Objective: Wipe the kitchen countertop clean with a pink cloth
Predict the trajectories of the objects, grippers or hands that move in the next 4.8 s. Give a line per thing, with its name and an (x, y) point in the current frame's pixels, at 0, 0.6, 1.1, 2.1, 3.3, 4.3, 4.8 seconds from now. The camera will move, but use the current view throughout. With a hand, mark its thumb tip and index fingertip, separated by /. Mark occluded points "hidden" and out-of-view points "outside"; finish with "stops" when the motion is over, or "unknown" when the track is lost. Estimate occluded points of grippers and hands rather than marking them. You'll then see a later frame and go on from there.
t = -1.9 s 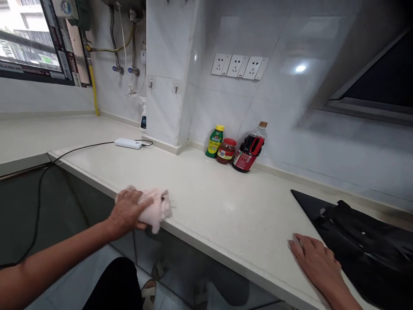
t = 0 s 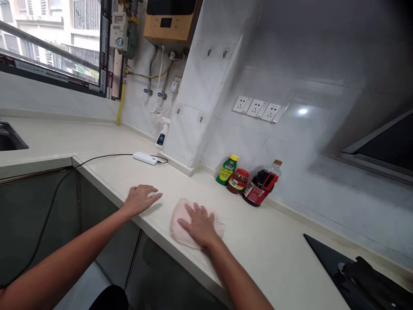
pink cloth: (193, 224) (298, 282) (282, 236) (209, 176) (206, 187) (162, 202) (203, 229)
left hand: (161, 195)/(158, 193) (160, 201)/(157, 196) (161, 199)/(158, 196) (158, 202)/(161, 193) (157, 193)/(156, 191) (148, 187)/(151, 181) (159, 194)/(157, 197)
right hand: (180, 221)/(187, 207) (296, 288)/(295, 273) (266, 219)/(271, 218) (200, 174)/(204, 172) (200, 188)/(204, 184) (144, 207)/(146, 193) unknown

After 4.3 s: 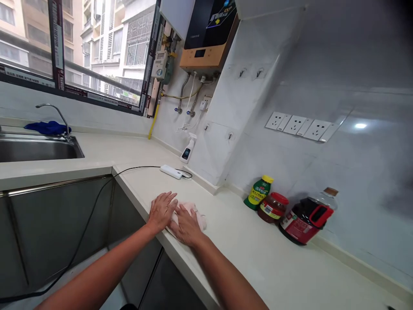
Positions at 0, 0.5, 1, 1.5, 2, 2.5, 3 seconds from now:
pink cloth: (187, 219) (231, 261) outside outside (190, 240) (247, 242) (326, 306)
left hand: (175, 201)/(177, 195) (184, 210)/(182, 212) (183, 209)/(180, 211) (185, 212)/(181, 212) (184, 208)/(181, 209) (183, 207)/(179, 210) (186, 210)/(181, 212)

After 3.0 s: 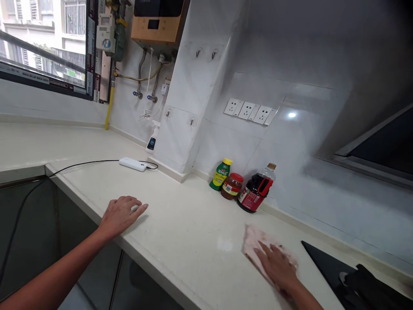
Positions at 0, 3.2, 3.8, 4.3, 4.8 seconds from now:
pink cloth: (267, 257) (257, 286) (180, 270) outside outside
right hand: (257, 251)/(259, 244) (227, 270)/(235, 252) outside/(168, 272) outside outside

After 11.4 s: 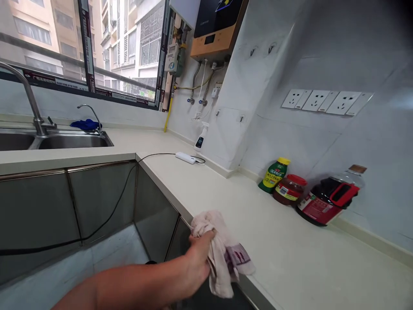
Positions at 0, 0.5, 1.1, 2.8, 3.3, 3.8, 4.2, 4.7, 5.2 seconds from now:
pink cloth: (213, 238) (251, 284) (247, 265) outside outside outside (324, 264) (286, 287) (283, 282)

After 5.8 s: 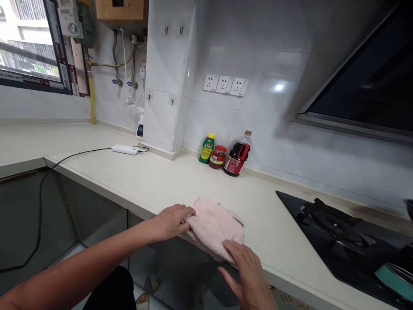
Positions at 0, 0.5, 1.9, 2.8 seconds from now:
pink cloth: (215, 227) (220, 224) (172, 201) (264, 213)
left hand: (185, 224)/(195, 216) (200, 213)/(203, 207) (156, 183)/(157, 186) (158, 187)/(157, 187)
right hand: (224, 265)/(222, 245) (246, 236)/(240, 223) (159, 209)/(157, 189) (250, 209)/(254, 206)

